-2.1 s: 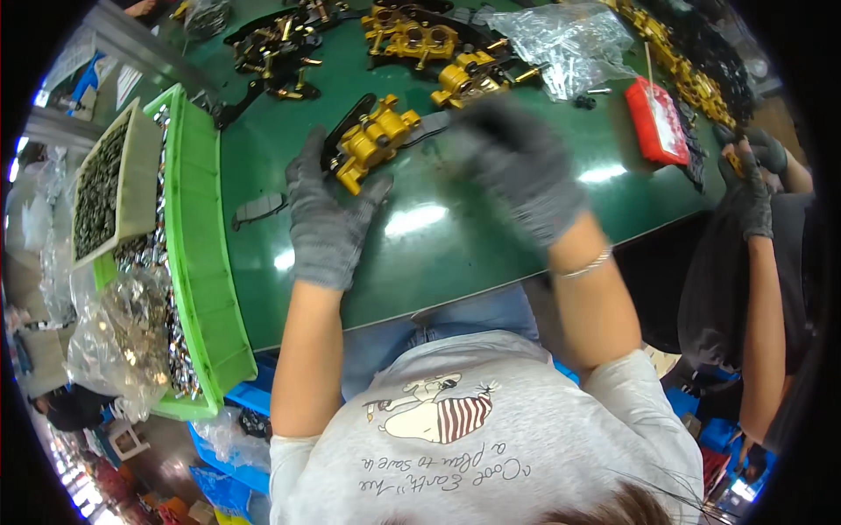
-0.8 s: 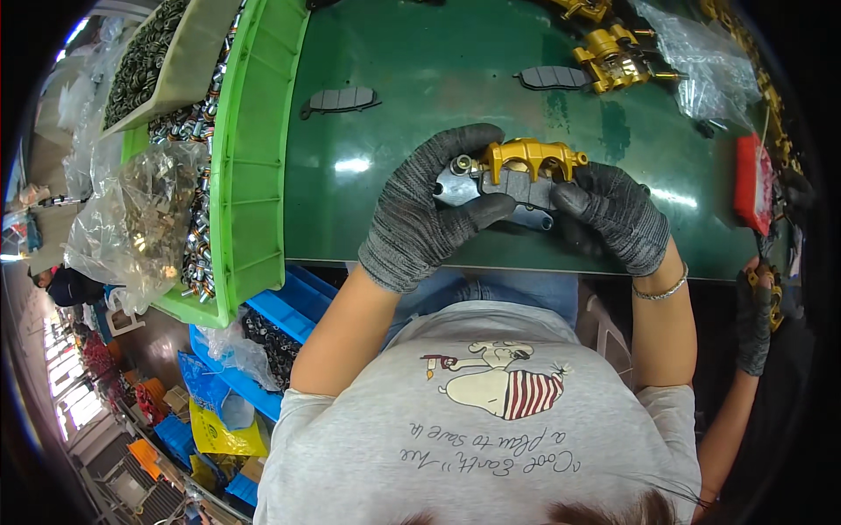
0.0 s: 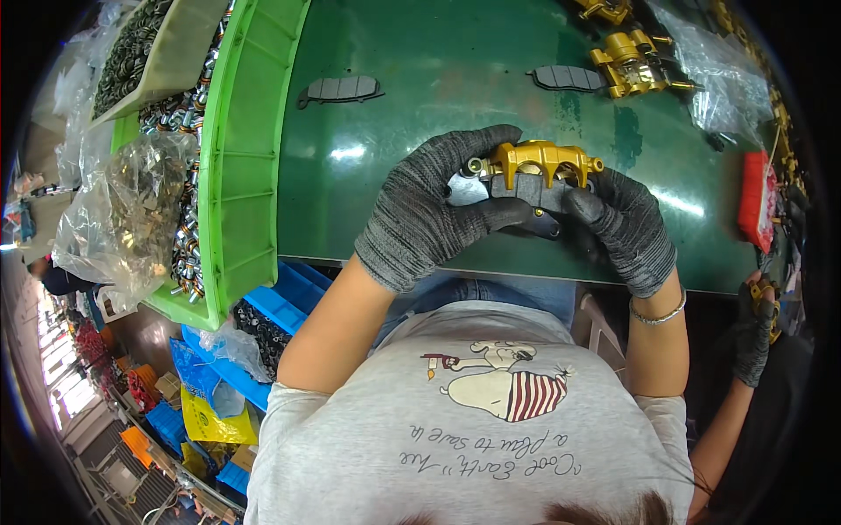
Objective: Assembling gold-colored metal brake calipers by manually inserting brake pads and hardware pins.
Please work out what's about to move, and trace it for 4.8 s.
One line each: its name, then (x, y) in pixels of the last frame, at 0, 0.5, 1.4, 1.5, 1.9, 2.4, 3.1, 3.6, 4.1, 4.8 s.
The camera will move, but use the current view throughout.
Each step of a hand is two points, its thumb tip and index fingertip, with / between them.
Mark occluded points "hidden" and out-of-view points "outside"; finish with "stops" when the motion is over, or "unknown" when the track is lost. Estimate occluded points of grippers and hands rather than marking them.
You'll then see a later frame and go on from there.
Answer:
gold brake caliper: (541, 163) (546, 164) (452, 165) (448, 164) (449, 176) (452, 173) (455, 169) (456, 169) (480, 157) (472, 168)
grey grooved brake pad: (536, 192) (544, 186) (455, 182) (450, 183) (449, 194) (452, 190) (456, 184) (457, 185) (476, 180) hidden
left hand: (515, 211)/(512, 140) (524, 198)/(516, 142) (416, 185)/(414, 150) (405, 186)/(409, 154) (402, 185)/(394, 154) unknown
right hand: (568, 193)/(566, 205) (568, 191)/(578, 177) outside outside outside outside outside unknown

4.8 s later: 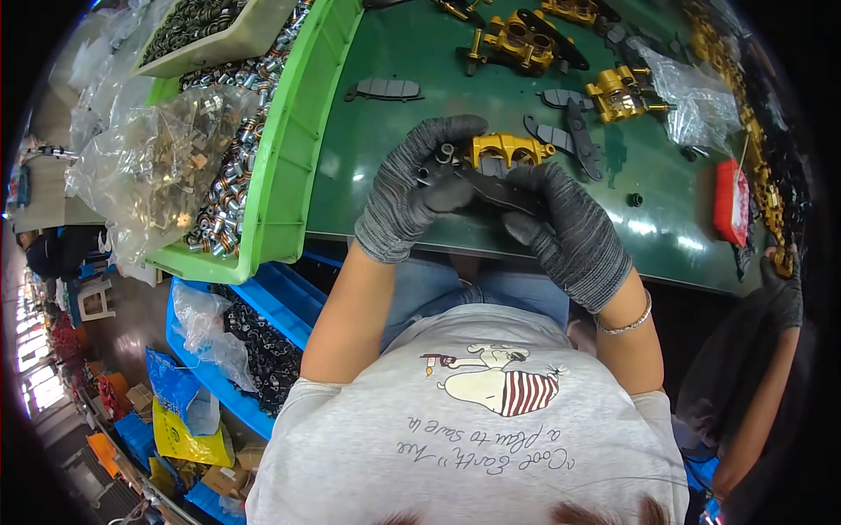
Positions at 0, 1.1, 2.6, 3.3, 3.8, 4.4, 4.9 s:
long dark brake pad: (502, 193) (491, 172) (491, 177) (509, 174) (506, 181) (499, 182) (498, 179)
left hand: (468, 190)/(474, 127) (489, 201)/(477, 141) (488, 204)/(473, 142) (519, 196)/(498, 127) (518, 202)/(507, 135) (512, 207)/(509, 138) (514, 212)/(508, 140)
right hand: (509, 226)/(518, 184) (525, 201)/(539, 172) (550, 172)/(537, 183) (535, 169)/(533, 173) (534, 172)/(537, 168) (537, 178)/(528, 170) (524, 185)/(534, 145)

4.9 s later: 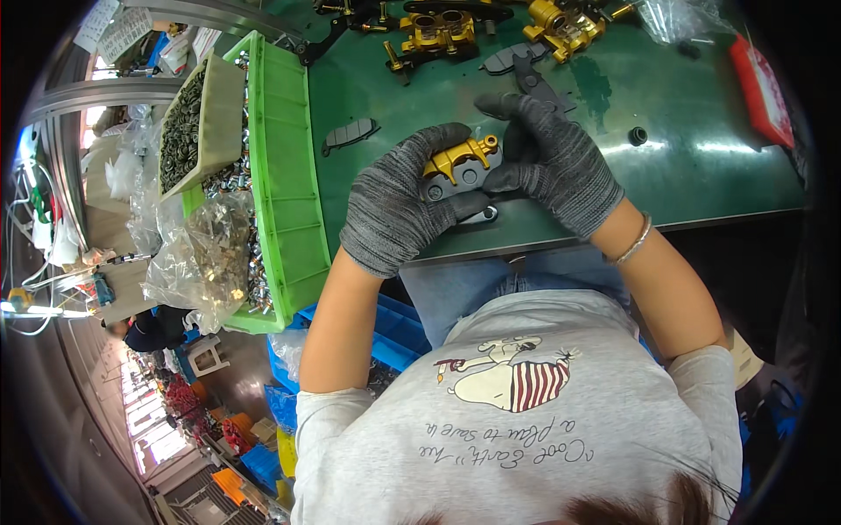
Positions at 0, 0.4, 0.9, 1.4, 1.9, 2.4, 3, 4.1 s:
gold brake caliper: (459, 159) (474, 176) (463, 165) (442, 161) (443, 141) (397, 167) (445, 219) (458, 238)
gold brake caliper: (565, 26) (565, 26) (548, 20) outside outside stops
long dark brake pad: (460, 180) (469, 192) hidden hidden hidden hidden (436, 199) (459, 217)
black bracket with brass studs: (600, 3) (600, 3) outside outside outside outside stops
silver metal pin: hidden hidden (700, 34) (700, 34) (700, 34) (645, 66) (482, 176) (453, 188)
left hand: (486, 207)/(457, 136) (487, 217)/(463, 154) (480, 203)/(461, 147) (464, 208)/(448, 157) (463, 187)/(446, 135) (426, 175)/(403, 132) (413, 179)/(423, 150) (444, 202)/(460, 166)
right hand: (490, 175)/(489, 126) (489, 190)/(486, 145) (540, 14)/outside outside outside (709, 67)/(710, 58) (507, 181)/(500, 153) (488, 233)/(505, 208)

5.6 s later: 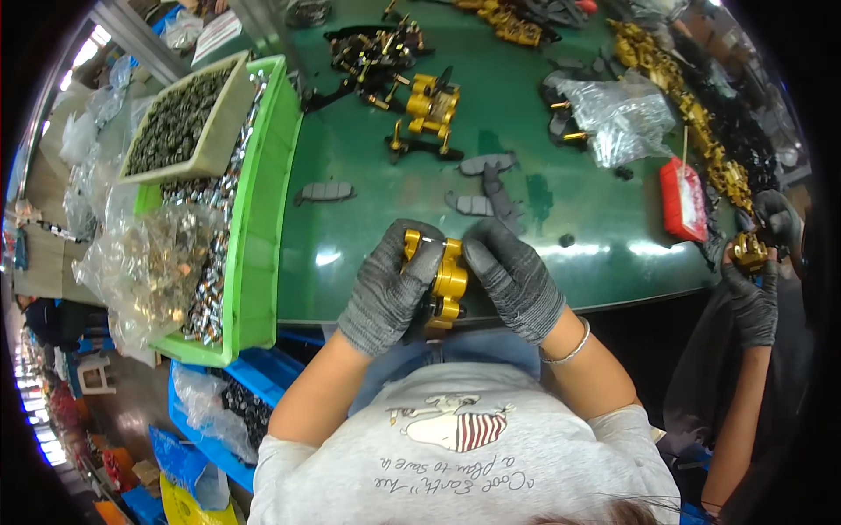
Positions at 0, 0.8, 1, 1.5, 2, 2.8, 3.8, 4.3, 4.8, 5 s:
gold brake caliper: (443, 273) (593, 31) (578, 19) (578, 19) (578, 19) hidden hidden hidden hidden hidden
gold brake caliper: (431, 105) (431, 105) (431, 105) (431, 105) (429, 101) (432, 260) (429, 259) (429, 245) (432, 237) (435, 237)
long dark brake pad: (501, 198) (501, 198) (501, 198) (501, 198) (501, 198) (507, 219) (493, 241) (493, 241) hidden hidden
grey grooved brake pad: (486, 164) (486, 164) (486, 164) (486, 164) (486, 164) (486, 164) (486, 164) (509, 160) (448, 251) (446, 253)
grey grooved brake pad: (472, 205) (472, 205) (472, 205) (472, 205) (472, 205) (472, 205) (487, 219) stops
black bracket with brass studs: (560, 125) (560, 125) (560, 125) (555, 119) (593, 169) stops
left hand: (436, 245)/(436, 236) (393, 223)/(400, 202) (394, 224)/(401, 205) (386, 204)/(390, 190) (390, 199)/(377, 165) (402, 272)/(401, 224) (401, 276)/(403, 237) (392, 260)/(401, 220) (422, 278)/(409, 219) (422, 285)/(409, 222)
right hand: (463, 254)/(460, 233) (595, 15)/(589, 18) (563, 70)/(560, 54) (567, 118)/(561, 92) (455, 104)/(452, 85) (518, 236)/(528, 208) (508, 226)/(508, 199) (514, 174)/(521, 145) (464, 266)/(461, 236) (469, 266)/(464, 238)

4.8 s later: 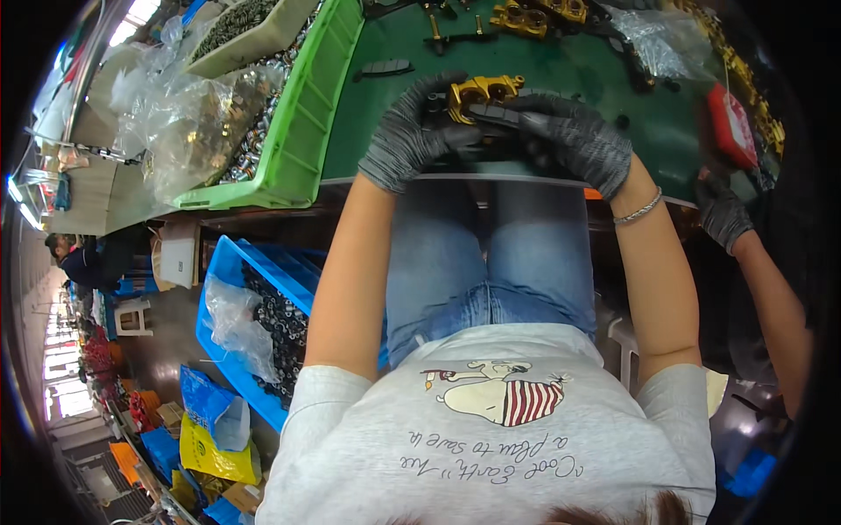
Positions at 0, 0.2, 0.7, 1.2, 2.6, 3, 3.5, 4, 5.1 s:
gold brake caliper: (482, 97) (485, 97) (492, 99) (489, 104) (486, 101) (488, 105) (489, 105) (486, 105) (476, 114)
long dark brake pad: hidden hidden hidden hidden (501, 157) (485, 129) (481, 131) (481, 125) (473, 125)
grey grooved brake pad: (499, 115) (497, 116) (492, 121) (489, 121) (482, 120) hidden hidden hidden hidden
left hand: (473, 127)/(459, 77) (472, 133)/(459, 80) (478, 127)/(463, 86) (470, 119)/(460, 88) (446, 111)/(456, 91) (472, 146)/(460, 97) (469, 141)/(457, 99) (468, 138)/(455, 95) (488, 139)/(490, 87)
right hand: (515, 120)/(512, 105) (521, 119)/(515, 106) (515, 122)/(520, 117) (508, 121)/(520, 102) (529, 161)/(539, 145) (495, 140)/(517, 115) (518, 121)/(522, 116) (512, 124)/(523, 94) (650, 42)/(652, 36)

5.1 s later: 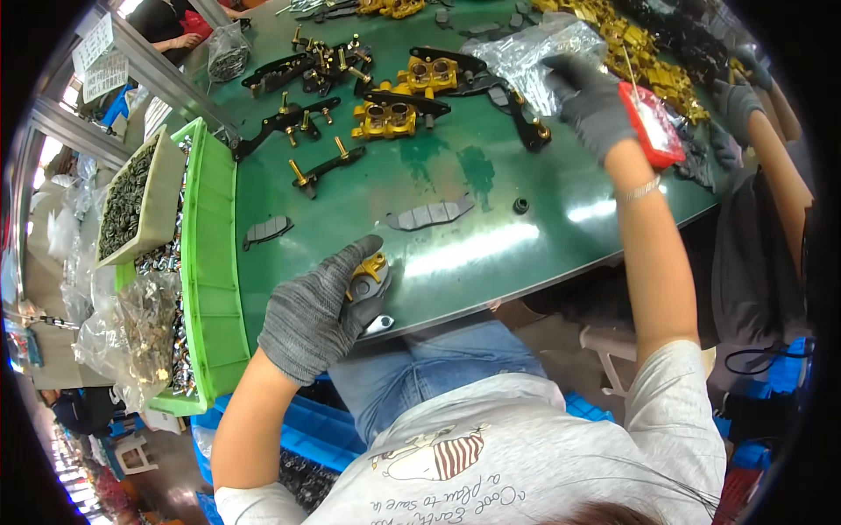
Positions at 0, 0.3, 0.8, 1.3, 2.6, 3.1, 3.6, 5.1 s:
gold brake caliper: (367, 273) (371, 265) (379, 262) (389, 256) (343, 294) (383, 283) (386, 290) (407, 296)
long dark brake pad: (367, 287) (370, 280) (378, 277) (387, 270) (331, 277) (356, 251) (359, 254) (380, 274)
silver metal pin: hidden hidden hidden hidden hidden (584, 143) (422, 257) (407, 253)
clear plastic bag of pins: (532, 59) (542, 67) (531, 67) (547, 63) stops
left hand: (384, 303)/(370, 242) (388, 295)/(368, 244) (391, 293)/(377, 242) (398, 286)/(387, 237) (349, 290)/(314, 250) (330, 271)/(351, 221) (331, 282)/(350, 221) (372, 293)/(373, 238)
right hand: (542, 83)/(543, 70) (570, 58)/(575, 55) (560, 73)/(559, 70) (567, 46)/(568, 36) (586, 136)/(583, 121) (588, 137)/(591, 126) (449, 265)/(452, 246) (424, 279)/(453, 276)

